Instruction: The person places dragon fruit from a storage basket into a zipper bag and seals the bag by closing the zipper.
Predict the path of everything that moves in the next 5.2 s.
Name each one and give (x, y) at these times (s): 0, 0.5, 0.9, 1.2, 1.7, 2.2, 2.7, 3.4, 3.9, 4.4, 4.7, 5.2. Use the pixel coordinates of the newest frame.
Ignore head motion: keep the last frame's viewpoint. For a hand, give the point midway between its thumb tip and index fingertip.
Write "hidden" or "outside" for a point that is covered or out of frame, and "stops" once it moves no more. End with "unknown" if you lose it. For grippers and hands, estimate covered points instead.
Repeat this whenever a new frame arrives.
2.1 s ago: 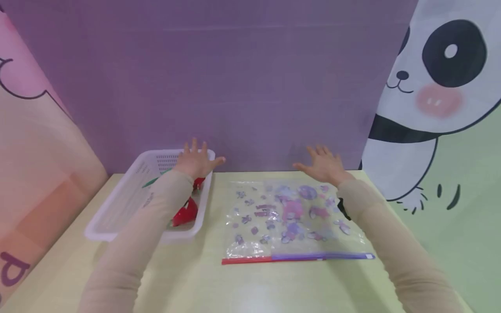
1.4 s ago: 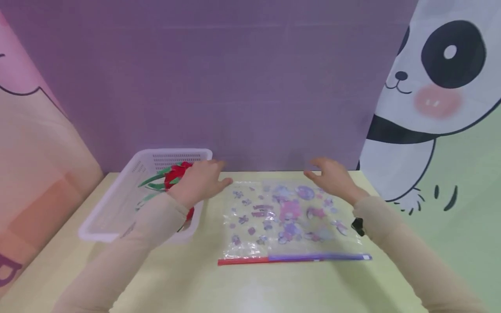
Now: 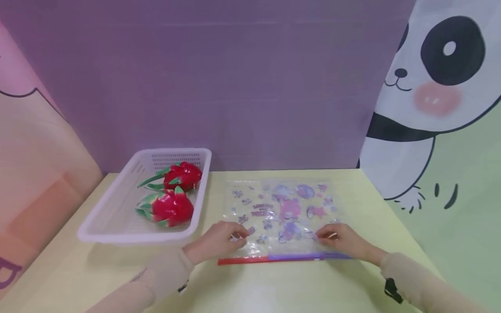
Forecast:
clear printed bag with purple zipper: (309, 218) (309, 218) (310, 218) (309, 217) (309, 216) (308, 214) (301, 202) (288, 197) (293, 201) (280, 206) (281, 196) (284, 197)
left hand: (249, 239) (247, 242) (248, 242) (249, 244) (249, 244) (246, 231) (245, 224) (268, 199) (267, 197) (257, 192) (247, 189) (241, 191)
right hand: (319, 238) (321, 247) (320, 251) (321, 251) (322, 244) (319, 234) (308, 217) (276, 207) (268, 205) (281, 195) (295, 187) (311, 182)

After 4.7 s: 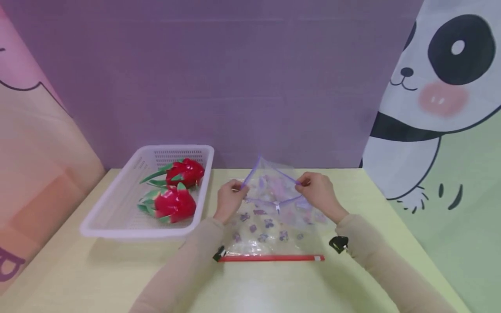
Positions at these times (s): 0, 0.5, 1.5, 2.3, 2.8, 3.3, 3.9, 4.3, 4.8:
left hand: (249, 187) (244, 189) (247, 197) (261, 204) (244, 219) (204, 213) (160, 194) (164, 198) (171, 204)
right hand: (298, 186) (313, 181) (302, 178) (291, 186) (292, 185) (296, 182) (296, 187) (294, 189) (292, 190)

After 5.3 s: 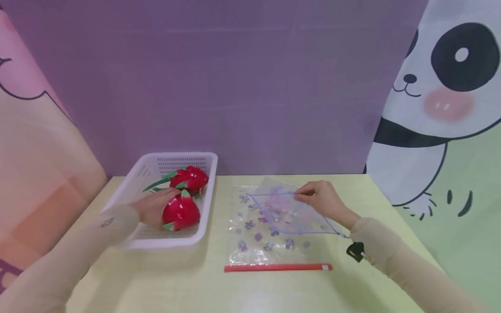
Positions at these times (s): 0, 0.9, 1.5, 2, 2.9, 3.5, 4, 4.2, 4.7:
red dragon fruit with green leaves: (179, 212) (180, 211) (180, 204) (185, 197) (204, 196) (223, 200) (237, 204) (243, 204) (257, 203)
left hand: (179, 210) (177, 211) (175, 205) (179, 199) (200, 198) (218, 202) (231, 205) (235, 206) (249, 203)
right hand: (296, 197) (297, 196) (299, 191) (302, 191) (297, 192) (295, 192) (290, 193) (288, 193) (283, 193)

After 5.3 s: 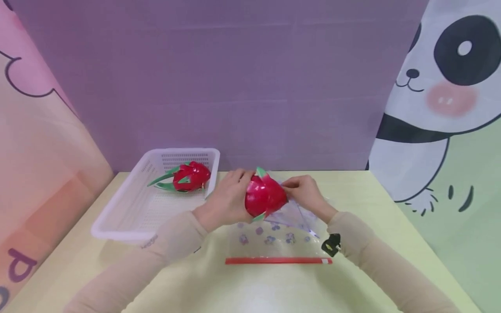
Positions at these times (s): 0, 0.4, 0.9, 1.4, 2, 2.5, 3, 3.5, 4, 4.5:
clear printed bag with purple zipper: (295, 211) (297, 211) (298, 212) (291, 195) (309, 177) (306, 203) (296, 211) (287, 210) (277, 208) (278, 204)
red dragon fruit with green leaves: (263, 197) (266, 207) (269, 215) (264, 206) (268, 197) (284, 209) (274, 223) (272, 228) (273, 226) (284, 221)
left hand: (257, 197) (262, 207) (264, 214) (262, 206) (269, 195) (279, 205) (279, 220) (270, 217) (257, 211) (267, 205)
right hand: (281, 188) (279, 187) (276, 186) (273, 180) (269, 172) (278, 169) (277, 173) (275, 178) (280, 177) (292, 173)

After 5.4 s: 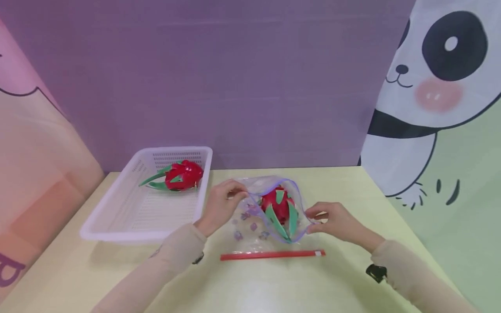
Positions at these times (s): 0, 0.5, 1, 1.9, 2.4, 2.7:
clear printed bag with purple zipper: (271, 203) (269, 191) (268, 179) (264, 159) (265, 156) (270, 157)
red dragon fruit with green leaves: (279, 209) (277, 198) (276, 187) (259, 172) (257, 170) (261, 177)
left hand: (250, 193) (246, 176) (245, 160) (229, 127) (227, 119) (228, 117)
right hand: (306, 222) (305, 204) (306, 179) (304, 138) (306, 124) (316, 118)

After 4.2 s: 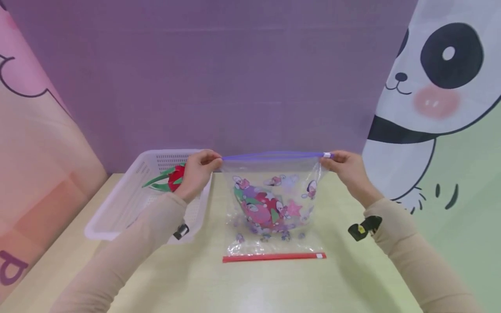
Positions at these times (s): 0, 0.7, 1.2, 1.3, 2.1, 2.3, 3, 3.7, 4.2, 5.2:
red dragon fruit with green leaves: (261, 210) (262, 210) (262, 211) (263, 210) (268, 218) (268, 218) (266, 214) stops
left hand: (223, 159) (224, 152) (285, 160) (298, 160) (329, 160) (330, 158) (321, 160) (315, 164) (312, 163) (301, 162)

